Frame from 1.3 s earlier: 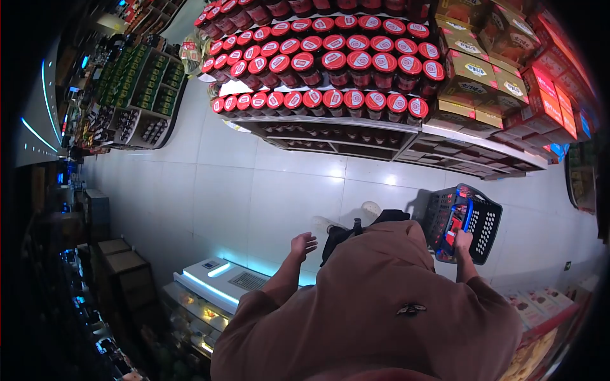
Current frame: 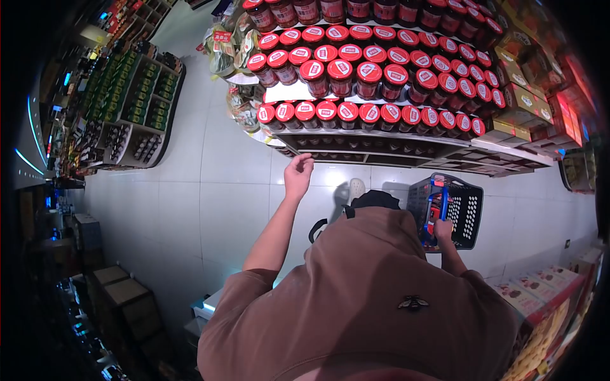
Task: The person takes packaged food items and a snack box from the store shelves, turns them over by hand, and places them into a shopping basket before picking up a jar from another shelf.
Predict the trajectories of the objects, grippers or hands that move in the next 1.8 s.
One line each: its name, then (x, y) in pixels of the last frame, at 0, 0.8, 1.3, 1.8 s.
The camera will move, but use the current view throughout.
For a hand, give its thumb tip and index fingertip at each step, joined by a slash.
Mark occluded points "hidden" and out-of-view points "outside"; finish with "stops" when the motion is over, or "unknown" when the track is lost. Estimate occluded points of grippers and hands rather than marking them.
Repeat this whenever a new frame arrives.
red-lidded glass jar of chili sauce: (270, 117) (267, 114) (262, 116) (216, 127)
dark wheeled shopping basket with blue handle: (449, 214) (447, 203) (446, 199) (431, 202)
left hand: (311, 162)/(310, 156) (273, 121)/(261, 103) (274, 119)/(260, 108) (197, 130)/(199, 119)
right hand: (435, 219)/(435, 224) (423, 219)/(425, 218) (424, 219)/(425, 217) (429, 203)/(434, 205)

